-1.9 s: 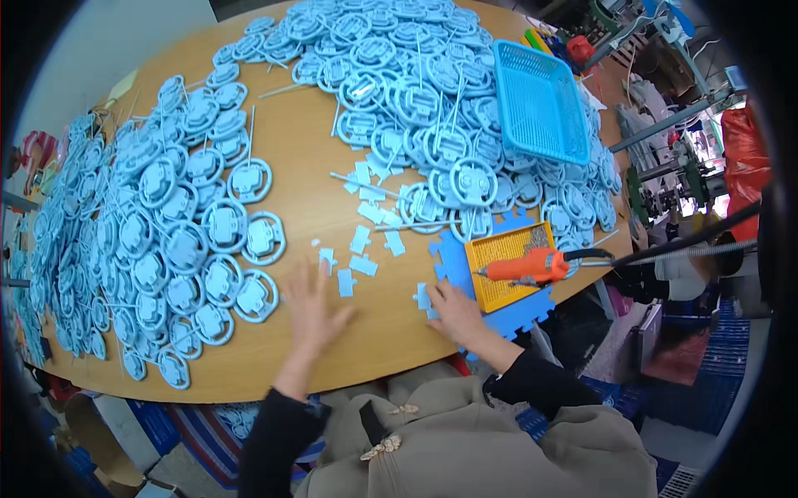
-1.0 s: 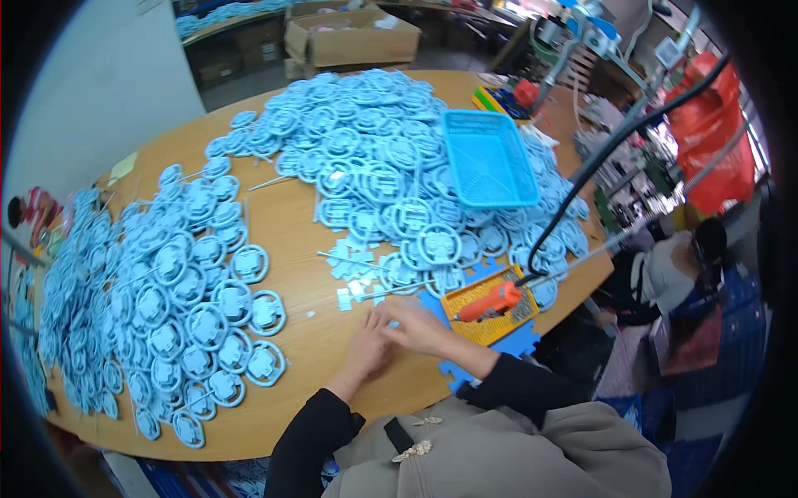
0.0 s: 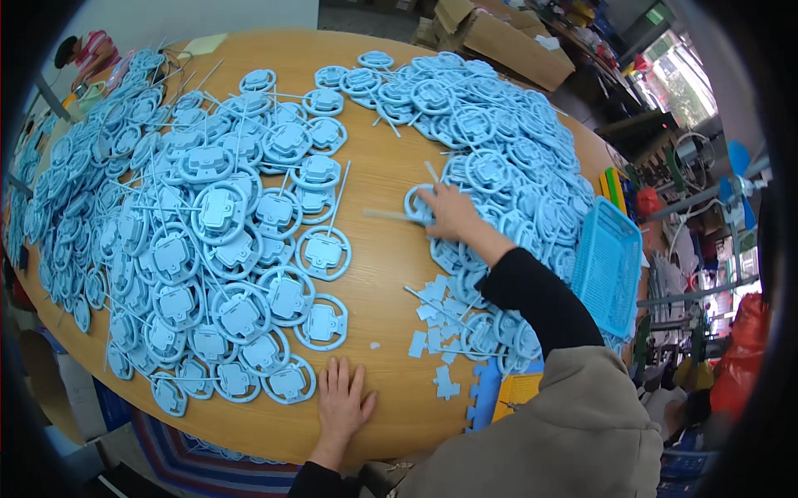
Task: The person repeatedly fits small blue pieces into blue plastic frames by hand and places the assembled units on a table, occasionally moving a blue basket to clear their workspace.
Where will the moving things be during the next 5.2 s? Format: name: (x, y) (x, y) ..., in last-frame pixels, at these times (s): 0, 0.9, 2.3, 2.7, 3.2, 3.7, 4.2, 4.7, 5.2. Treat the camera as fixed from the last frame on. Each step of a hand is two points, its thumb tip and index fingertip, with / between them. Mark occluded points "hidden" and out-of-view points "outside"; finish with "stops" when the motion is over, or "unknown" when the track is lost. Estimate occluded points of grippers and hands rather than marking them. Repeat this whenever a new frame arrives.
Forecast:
blue round plastic frame with rod: hidden (337, 390) (357, 404) (339, 409) (319, 396) (168, 250) (229, 211) hidden hidden
blue round plastic frame with rod: (426, 207) (368, 437) stops
blue round plastic frame with rod: hidden (455, 327) (455, 327) (455, 327) (455, 327) (456, 321) (361, 392) (352, 384) (283, 417)
small blue plastic cover: hidden hidden hidden (344, 425) (318, 406) hidden hidden hidden hidden
left hand: (373, 394)/(362, 367) (338, 405)/(330, 382) (357, 426)/(354, 401) (339, 424)/(335, 398) (318, 418)/(306, 394) (174, 301)/(183, 286) (354, 396)/(341, 358) (348, 388)/(330, 359) (292, 399)/(284, 377)
right hand: (434, 229)/(421, 195) (438, 387)/(429, 364) (404, 425)/(410, 412) (353, 435)/(359, 415) (334, 408)/(337, 393) (440, 332)/(471, 306) (396, 392)/(399, 380) (410, 376)/(415, 371) (306, 428)/(303, 429)

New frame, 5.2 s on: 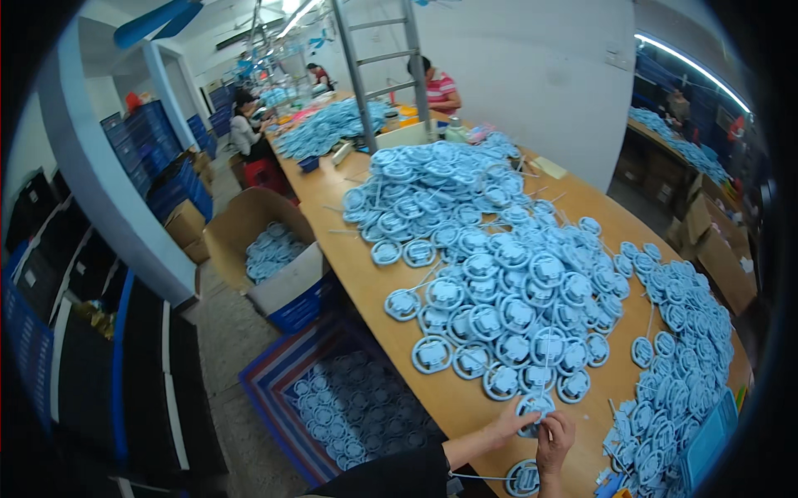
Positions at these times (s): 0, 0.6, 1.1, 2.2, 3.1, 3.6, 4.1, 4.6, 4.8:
blue round plastic frame with rod: (535, 412) (521, 410) (548, 275) hidden hidden hidden hidden hidden hidden
blue round plastic frame with rod: hidden hidden hidden hidden (523, 430) (565, 408) (549, 408) (537, 403) (566, 373)
small blue plastic cover: hidden hidden hidden hidden (608, 411) (573, 420) (550, 408) (536, 402) (565, 373)
left hand: (538, 410)/(535, 399) (519, 418)/(516, 394) (550, 281)/(529, 268) (572, 428)/(571, 426) (520, 424)/(519, 416) (561, 416)/(563, 397) (547, 420)/(549, 401) (540, 407)/(538, 393) (562, 383)/(560, 363)
right hand: (541, 426)/(545, 423) (531, 416)/(533, 409) (639, 424)/(637, 423) (565, 443)/(587, 410) (613, 415)/(613, 414) (580, 424)/(577, 426) (561, 415)/(560, 408) (545, 407)/(539, 409) (575, 412)/(588, 408)

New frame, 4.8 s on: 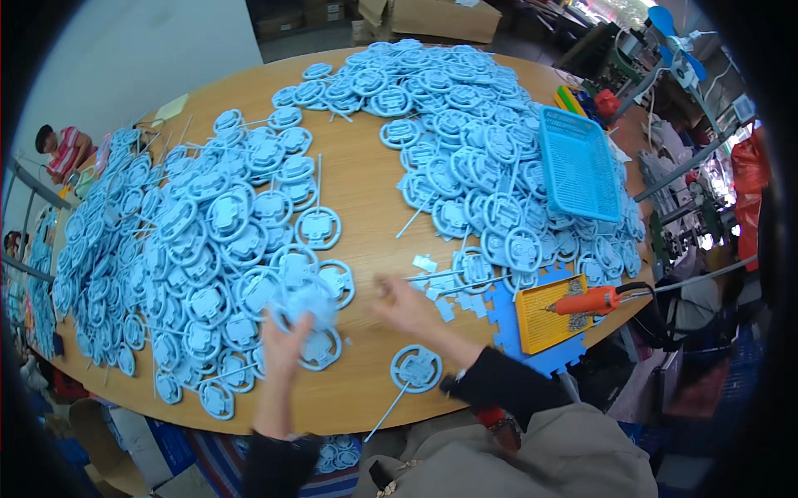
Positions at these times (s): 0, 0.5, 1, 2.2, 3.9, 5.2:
blue round plastic frame with rod: (303, 303) (238, 207) hidden hidden hidden hidden
blue round plastic frame with rod: hidden hidden hidden hidden (425, 229) (391, 289)
small blue plastic cover: hidden hidden hidden hidden (519, 210) (395, 287)
left hand: (309, 317)/(289, 298) (244, 245)/(207, 212) (334, 378)/(328, 361) (354, 257)/(345, 238) (436, 227)/(412, 202) (391, 295)/(376, 275)
right hand: (367, 305)/(380, 281) (446, 173)/(442, 166) (466, 291)/(464, 274) (452, 308)/(454, 287) (509, 232)/(519, 213) (422, 280)/(426, 262)

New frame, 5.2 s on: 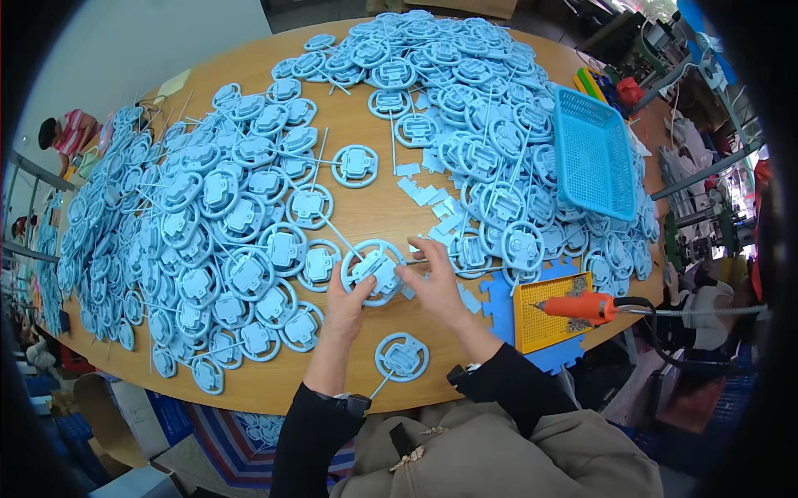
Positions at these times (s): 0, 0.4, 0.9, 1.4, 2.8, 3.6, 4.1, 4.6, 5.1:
blue round plastic frame with rod: hidden hidden (414, 200) (343, 316) (356, 285) (347, 256) hidden hidden hidden
blue round plastic frame with rod: hidden hidden hidden hidden hidden hidden (388, 217) (278, 344) (372, 248)
small blue plastic cover: hidden hidden hidden (435, 231) (357, 286) (347, 256) hidden hidden hidden
left hand: (372, 278)/(360, 256) (373, 275)/(352, 250) (354, 245)/(348, 227) (336, 320)/(330, 298) (360, 305)/(344, 269) (348, 269)/(335, 234) (363, 237)/(349, 184) (268, 336)/(276, 315) (366, 253)/(359, 234)
right hand: (405, 264)/(411, 245) (387, 270)/(391, 256) (419, 224)/(419, 182) (448, 239)/(447, 230) (370, 286)/(366, 261) (370, 256)/(381, 249) (394, 233)/(382, 196) (432, 205)/(423, 194) (436, 215)/(438, 210)

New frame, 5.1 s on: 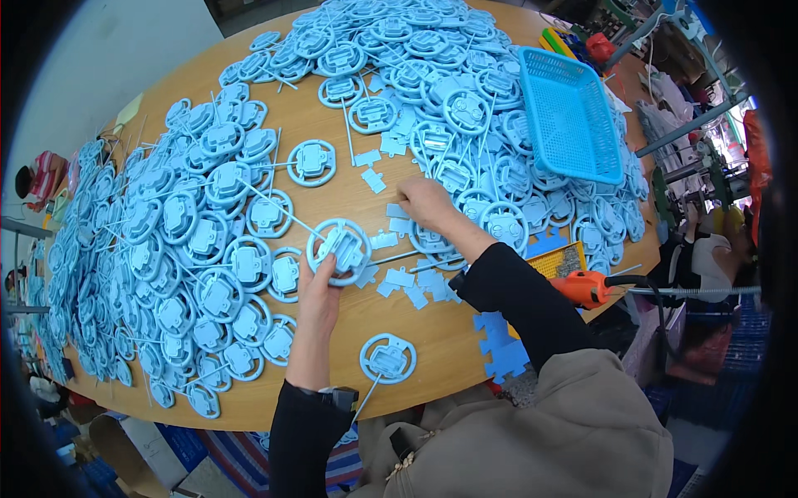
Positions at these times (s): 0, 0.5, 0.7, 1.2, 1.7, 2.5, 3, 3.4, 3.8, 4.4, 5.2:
blue round plastic frame with rod: (338, 251) (329, 243) (334, 232) (337, 250) (272, 226) hidden hidden hidden hidden hidden hidden
blue round plastic frame with rod: hidden hidden (423, 223) (423, 223) (416, 224) (337, 288) (358, 261) (357, 277) (329, 273) (323, 277) (391, 279)
small blue plastic cover: hidden (376, 208) (352, 229) (339, 248) (272, 226) hidden hidden hidden hidden hidden hidden
small blue plastic cover: hidden hidden hidden hidden hidden hidden (375, 258) (359, 274) (332, 270) (323, 276) (391, 279)
left hand: (332, 258)/(323, 238) (328, 254)/(313, 234) (337, 243)/(320, 223) (339, 264)/(321, 238) (276, 239)/(260, 224) (333, 306)/(328, 284) (363, 276)/(344, 254) (363, 288)/(350, 269) (341, 284)/(323, 266) (326, 289)/(317, 271) (385, 287)/(390, 267)
right hand: (404, 204)/(406, 198) (376, 204)/(377, 212) (358, 225)/(358, 230) (352, 242)/(349, 231) (390, 251)/(398, 212) (403, 279)/(407, 269) (382, 263)/(384, 259) (371, 266)/(371, 252) (345, 267)/(347, 250) (337, 268)/(339, 255) (413, 298)/(413, 265)

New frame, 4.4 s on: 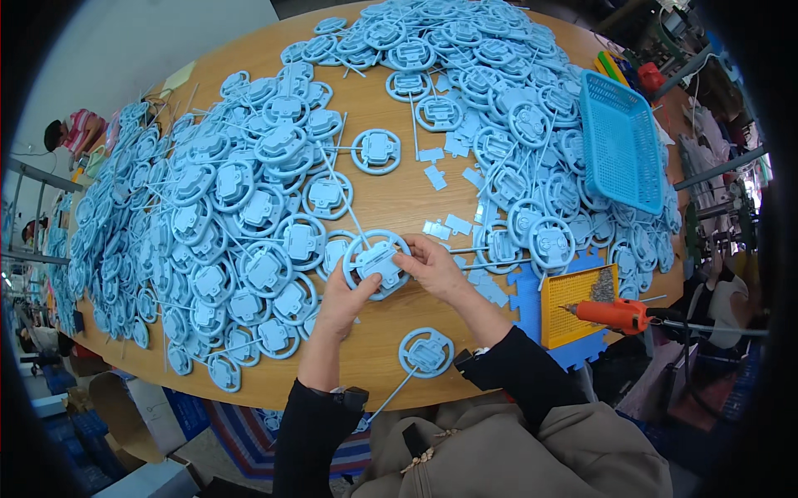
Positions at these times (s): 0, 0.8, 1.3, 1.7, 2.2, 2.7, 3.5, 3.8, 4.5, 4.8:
blue round plastic frame with rod: (425, 352) (425, 352) (425, 352) (425, 352) (425, 352) (425, 352) (418, 345) (418, 340) (427, 343) (235, 265)
blue round plastic frame with rod: (377, 264) (445, 274) (386, 290) (400, 276) (391, 275) (235, 183) (235, 183) (235, 183) hidden hidden
small blue plastic cover: (377, 263) (445, 274) hidden hidden hidden hidden hidden hidden hidden hidden
small blue plastic cover: hidden hidden (470, 274) (407, 275) (391, 272) (235, 183) (235, 183) (235, 183) hidden hidden
small blue plastic cover: hidden hidden hidden (485, 291) (485, 291) (484, 289) (422, 346) (418, 342) (427, 348) (235, 271)
left hand: (379, 276)/(370, 258) (439, 281)/(442, 263) (388, 294)/(380, 280) (417, 288)/(397, 278) (387, 277)/(378, 266) (313, 234)/(300, 223) (433, 355)/(403, 327) (431, 350)/(402, 325) (429, 356)/(415, 327) (256, 276)/(226, 250)
right hand: (393, 257)/(394, 245) (465, 294)/(467, 264) (472, 292)/(472, 280) (420, 298)/(422, 276) (405, 276)/(408, 257) (480, 298)/(488, 277) (425, 343)/(426, 337) (426, 344)/(421, 333) (425, 339)/(428, 312) (485, 255)/(501, 229)

